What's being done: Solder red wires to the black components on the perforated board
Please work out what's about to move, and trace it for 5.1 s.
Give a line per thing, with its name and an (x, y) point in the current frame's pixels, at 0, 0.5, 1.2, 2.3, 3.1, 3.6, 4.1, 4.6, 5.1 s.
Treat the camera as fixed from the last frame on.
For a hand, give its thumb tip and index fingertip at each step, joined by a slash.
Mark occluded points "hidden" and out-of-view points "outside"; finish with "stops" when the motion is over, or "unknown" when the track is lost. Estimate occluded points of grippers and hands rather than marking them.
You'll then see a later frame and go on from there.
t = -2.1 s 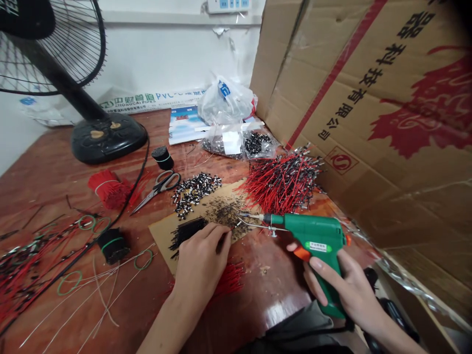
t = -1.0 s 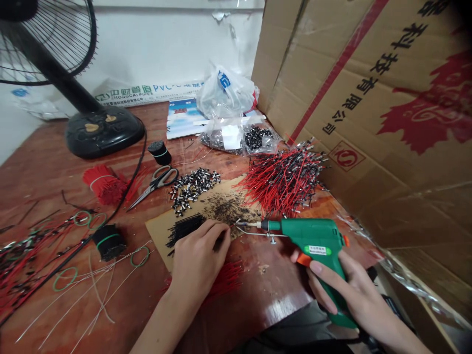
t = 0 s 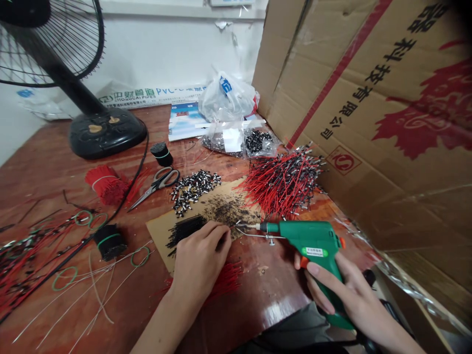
green soldering gun: (313, 245) (313, 245) (315, 248) (357, 227) (398, 229) hidden (278, 184) (273, 182) (249, 180)
left hand: (226, 231)/(229, 232) (226, 231)/(230, 233) (226, 232)/(228, 235) (238, 206)/(237, 210) (178, 199)/(176, 186) (188, 204)/(190, 200) (190, 203)/(194, 198) (189, 204)/(192, 198) (204, 215)/(197, 200)
right hand: (311, 268)/(305, 270) (310, 268)/(304, 269) (310, 268)/(304, 269) (348, 245)/(328, 233) (377, 257)/(334, 235) unknown

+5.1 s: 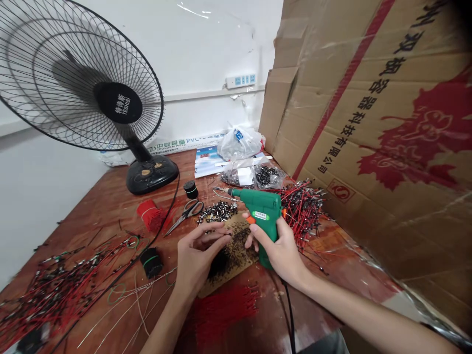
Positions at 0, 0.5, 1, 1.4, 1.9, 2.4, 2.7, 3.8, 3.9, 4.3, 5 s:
green soldering gun: (261, 209) (256, 212) (254, 215) (251, 217) (249, 221) (255, 226) (260, 221) (286, 209) (287, 208) (286, 207) (279, 213)
small black and silver component: (229, 234) (244, 231) (245, 236) (240, 239) (231, 240) (234, 235) (237, 234) (255, 241) stops
left hand: (229, 237)/(223, 226) (235, 248)/(237, 238) (236, 249)/(240, 242) (234, 250)/(237, 244) (233, 251)/(235, 247) (234, 252)/(240, 240) (236, 251)/(237, 245) (250, 251)/(252, 247) (249, 253)/(252, 249) (245, 254)/(249, 250) (245, 251)/(248, 249)
right hand: (253, 226)/(252, 219) (243, 235)/(247, 221) (245, 238)/(246, 221) (244, 238)/(245, 224) (240, 243)/(242, 230) (242, 248)/(242, 233) (246, 242)/(248, 235) (265, 225)/(264, 218) (265, 225)/(266, 228) (266, 224)/(267, 231) (261, 229)/(262, 233)

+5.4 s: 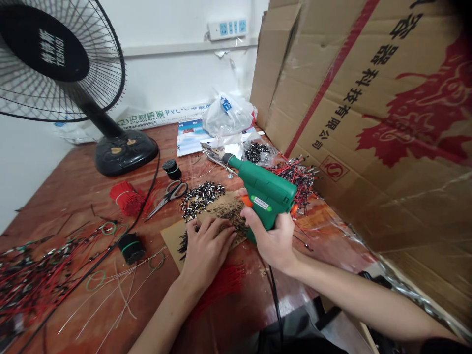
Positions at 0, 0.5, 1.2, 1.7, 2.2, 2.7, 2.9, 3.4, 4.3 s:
green soldering gun: (265, 195) (264, 195) (262, 192) (261, 193) (240, 198) (240, 200) (245, 194) (272, 168) (328, 248)
left hand: (233, 233)/(236, 230) (236, 232)/(234, 230) (203, 246)/(203, 245) (206, 243)/(204, 246) (216, 236)/(219, 231) (220, 239)/(225, 232) (220, 235)/(224, 229) (236, 232)/(231, 232) (240, 233)/(235, 230)
right hand: (244, 214)/(246, 217) (245, 214)/(247, 215) (245, 212)/(242, 205) (244, 213)/(241, 206) (229, 225)/(230, 208) (226, 232)/(229, 211) (234, 216)/(236, 205) (268, 193)/(261, 186) (322, 272)/(310, 253)

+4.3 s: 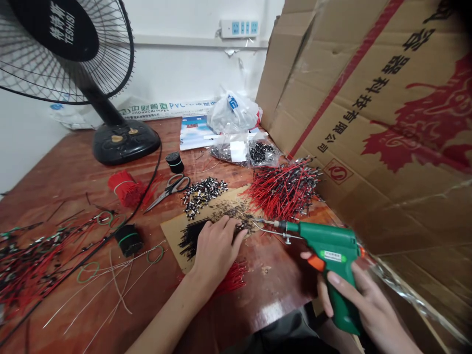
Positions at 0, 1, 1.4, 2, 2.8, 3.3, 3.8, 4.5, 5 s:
green soldering gun: (331, 248) (316, 247) (316, 248) (316, 248) (314, 248) (314, 248) (314, 248) (325, 252) (326, 252)
left hand: (243, 229)/(238, 227) (236, 231)/(236, 233) (236, 230)/(237, 233) (236, 230)/(238, 233) stops
right hand: (326, 270)/(311, 253) (312, 268)/(301, 257) (311, 268)/(301, 263) (311, 270)/(301, 260) (310, 270)/(305, 271) (308, 269)/(308, 273) (308, 270)/(308, 273) (315, 271)/(308, 259) (317, 272)/(308, 260)

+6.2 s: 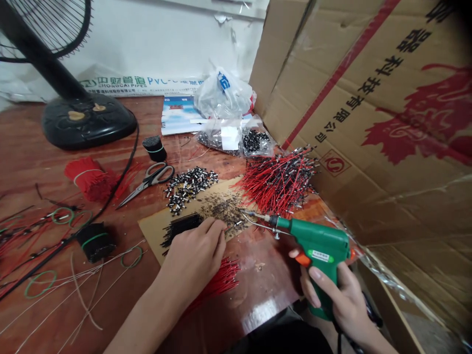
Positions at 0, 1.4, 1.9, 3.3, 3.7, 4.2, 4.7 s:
green soldering gun: (322, 247) (313, 245) stops
right hand: (311, 268)/(299, 253) (309, 266)/(298, 258) (308, 266)/(306, 270) (308, 267)/(304, 271) (308, 269)/(303, 271) (308, 267)/(304, 269) (308, 269)/(304, 273)

